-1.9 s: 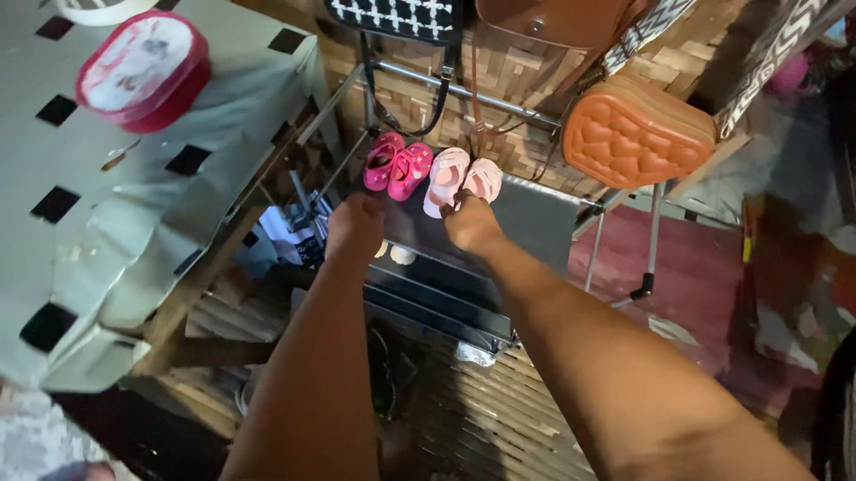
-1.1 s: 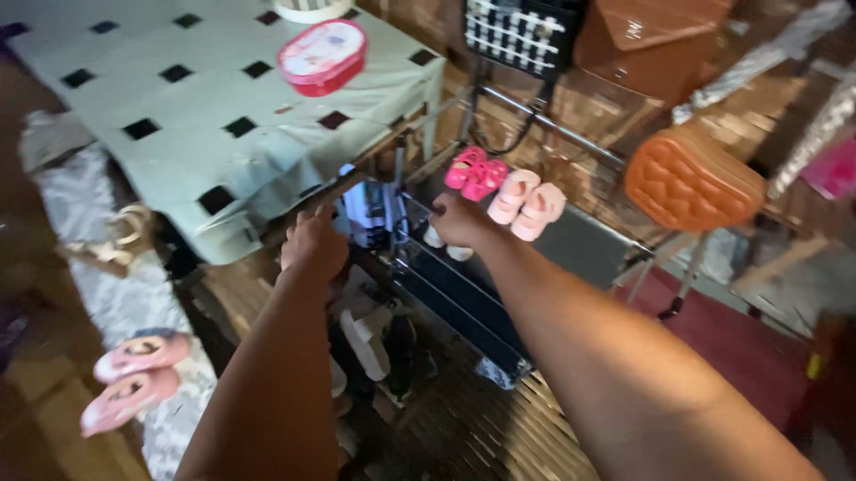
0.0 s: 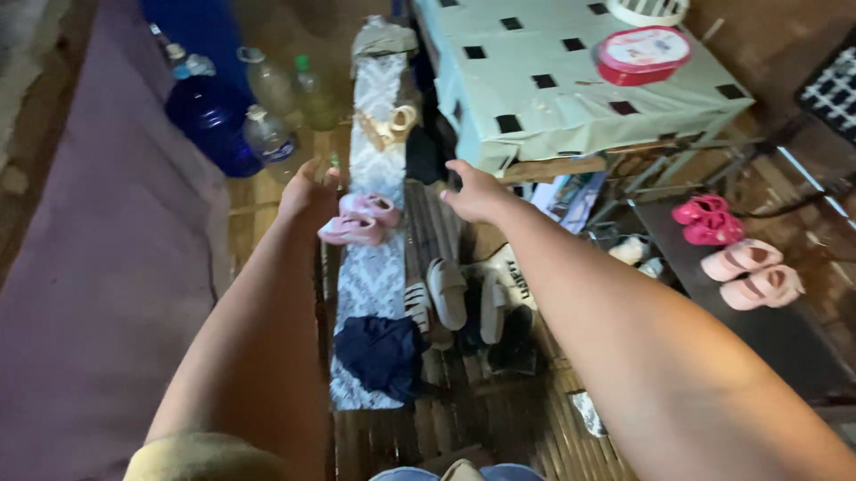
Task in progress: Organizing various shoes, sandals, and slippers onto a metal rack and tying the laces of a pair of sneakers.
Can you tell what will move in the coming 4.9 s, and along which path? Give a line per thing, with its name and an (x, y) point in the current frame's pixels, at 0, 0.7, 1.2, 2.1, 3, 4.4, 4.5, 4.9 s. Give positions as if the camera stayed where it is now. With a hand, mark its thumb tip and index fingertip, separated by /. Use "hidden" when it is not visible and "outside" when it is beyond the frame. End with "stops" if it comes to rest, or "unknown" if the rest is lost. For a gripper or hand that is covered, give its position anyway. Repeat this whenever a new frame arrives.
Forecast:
pink and white sneaker: (353, 231) (353, 231) (353, 231) (353, 231) (353, 231) (369, 177) (366, 180) (357, 183)
left hand: (336, 170)/(316, 161) (321, 259)/(293, 241) (336, 310)/(309, 287) (355, 233)/(348, 205) (387, 213)/(374, 202) (365, 221)/(352, 203) (364, 221)/(355, 203) (354, 220)/(346, 198)
right hand: (442, 194)/(451, 162) (421, 225)/(419, 197) (406, 257)/(396, 230) (419, 220)/(419, 204) (413, 192)/(407, 181) (389, 221)/(388, 207) (382, 222)/(380, 200) (374, 209)/(371, 191)

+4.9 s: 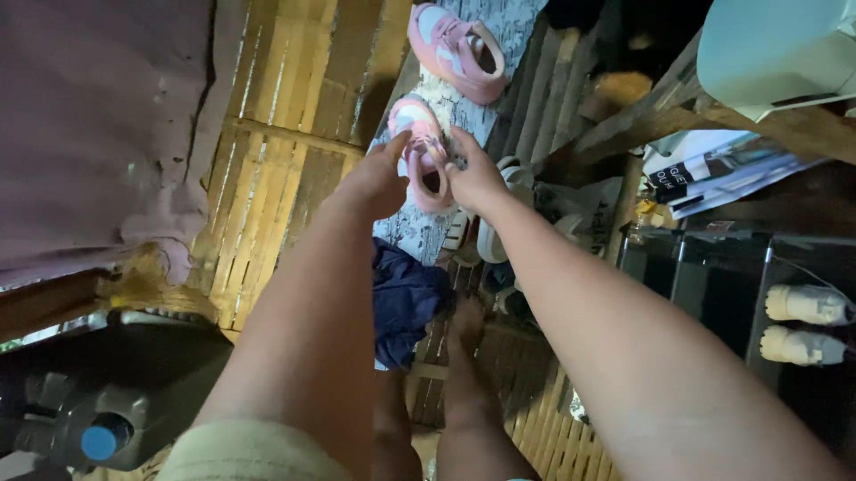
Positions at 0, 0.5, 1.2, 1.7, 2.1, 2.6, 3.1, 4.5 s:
pink and white sneaker: (421, 152) (412, 160) (397, 182) (413, 200) (409, 190) (408, 191) (410, 197) (409, 204)
left hand: (406, 184)/(407, 133) (383, 184)/(385, 159) (389, 195)/(386, 184) (390, 198)/(393, 187) (400, 220)/(393, 190) (403, 218)/(395, 192) (398, 196)/(395, 157) (404, 191)/(399, 154)
right hand: (447, 165)/(453, 127) (435, 177)/(440, 162) (417, 186)/(425, 188) (418, 206)/(427, 214) (421, 196)/(424, 213) (442, 196)/(452, 196) (425, 177)/(418, 176) (422, 195)/(416, 184)

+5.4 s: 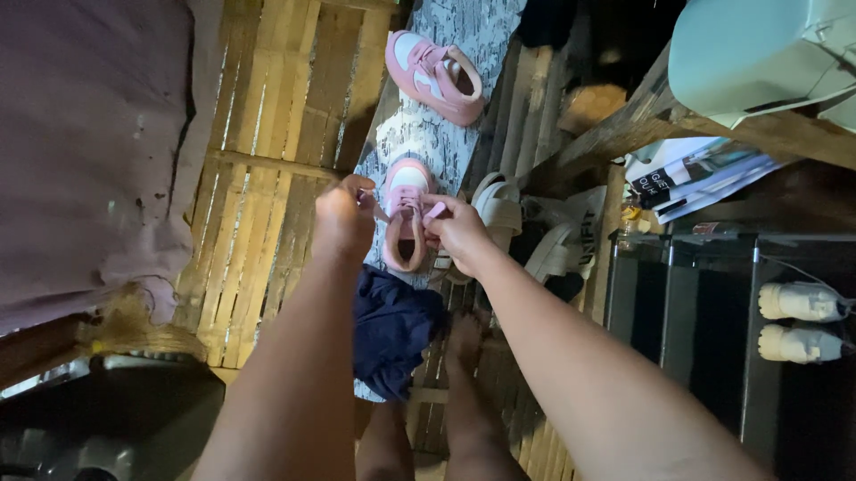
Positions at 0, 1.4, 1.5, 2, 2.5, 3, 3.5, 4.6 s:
left hand: (365, 198)/(369, 186) (405, 224)/(397, 211) (408, 226)/(398, 211) (408, 228)/(403, 217) (406, 217)/(405, 214) (411, 215)/(403, 215) (401, 231)/(413, 222) (403, 231)/(409, 195)
right hand: (424, 219)/(419, 199) (414, 229)/(405, 213) (412, 230)/(404, 213) (417, 230)/(408, 213) (421, 214)/(410, 211) stops

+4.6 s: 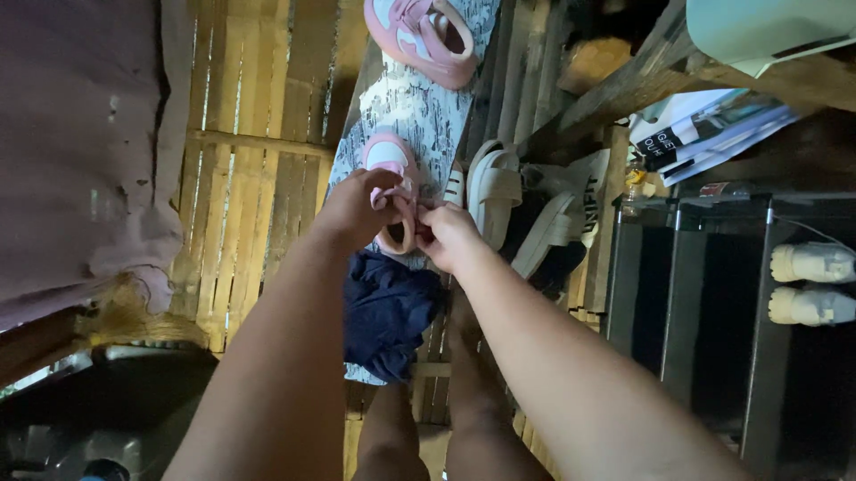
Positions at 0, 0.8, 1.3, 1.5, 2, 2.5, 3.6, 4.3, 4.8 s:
pink and white sneaker: (391, 188) (383, 184) (393, 180) (394, 175) (383, 164) (387, 190) (513, 210) (645, 275) (741, 373)
left hand: (396, 220)/(399, 182) (373, 202)/(366, 190) (385, 221)/(386, 198) (389, 208)/(386, 188) (390, 217)/(383, 187) (363, 196)/(356, 173) (519, 231)/(512, 205) (624, 291)/(612, 266) (732, 365)/(712, 331)
right hand: (417, 206)/(410, 199) (402, 211)/(412, 191) (406, 227)/(395, 205) (396, 232)/(397, 201) (392, 221)/(397, 191) (389, 190)/(392, 180) (532, 230)/(533, 195) (638, 300)/(670, 267) (750, 383)/(789, 368)

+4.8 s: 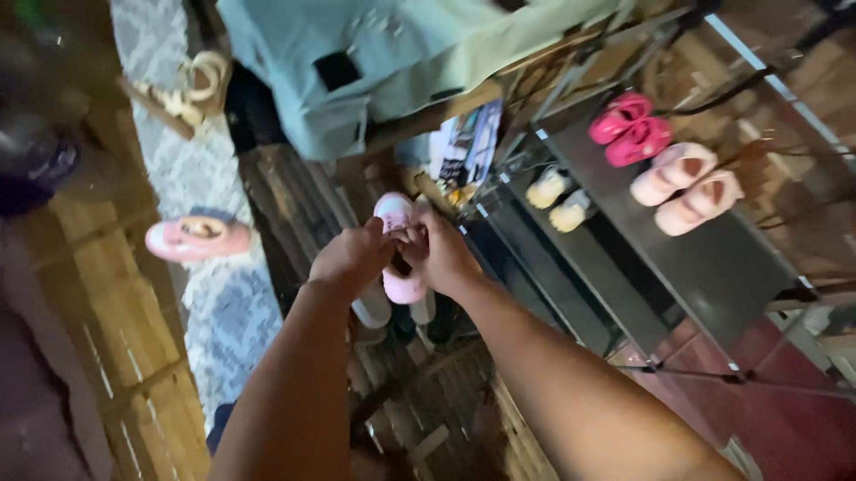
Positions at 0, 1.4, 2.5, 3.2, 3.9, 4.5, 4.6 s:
pink and white sneaker: (400, 246) (685, 262) (730, 314) (754, 317) (770, 330) (750, 325) (757, 324)
pale pink sandal: (700, 202) (700, 202) (700, 202) (700, 202) (700, 202) (730, 243) (723, 241)
left hand: (390, 245)/(373, 236) (643, 253)/(629, 241) (694, 302)/(678, 288) (712, 306)/(699, 303) (729, 318)/(736, 314) (709, 271)/(719, 245) (688, 267)/(692, 250)
right hand: (403, 247)/(415, 224) (640, 263)/(655, 260) (680, 315)/(671, 319) (705, 326)/(703, 327) (719, 341)/(731, 339) (716, 336)/(723, 324) (724, 326)/(736, 314)

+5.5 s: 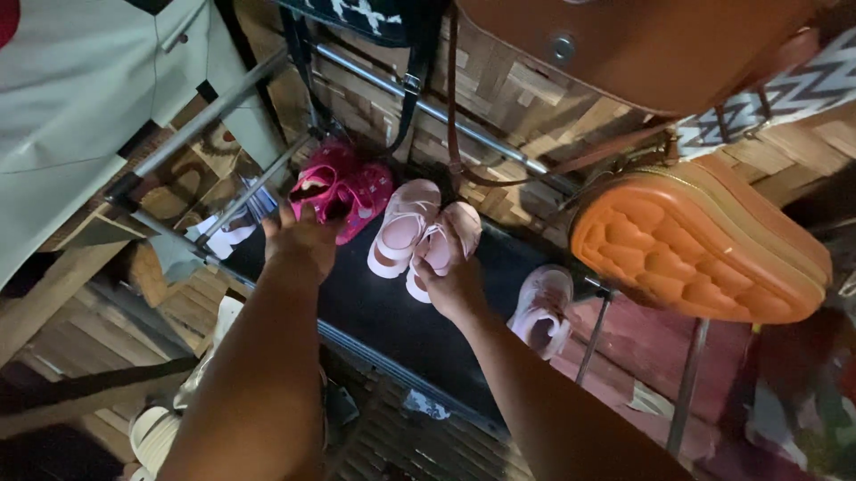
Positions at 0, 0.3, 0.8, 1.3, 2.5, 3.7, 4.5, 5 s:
pale pink sandal: (403, 227) (403, 227) (410, 214) (412, 207) (295, 293) hidden hidden hidden
pale pink sandal: (448, 243) (444, 240) (443, 244) (450, 237) (346, 323) hidden hidden hidden
left hand: (328, 232)/(346, 213) (334, 241)/(339, 231) (393, 233)/(383, 218) (401, 245)/(400, 239) outside outside outside outside
right hand: (412, 261)/(444, 213) (408, 259)/(439, 213) (433, 253)/(464, 215) (437, 251)/(453, 225) outside outside outside outside

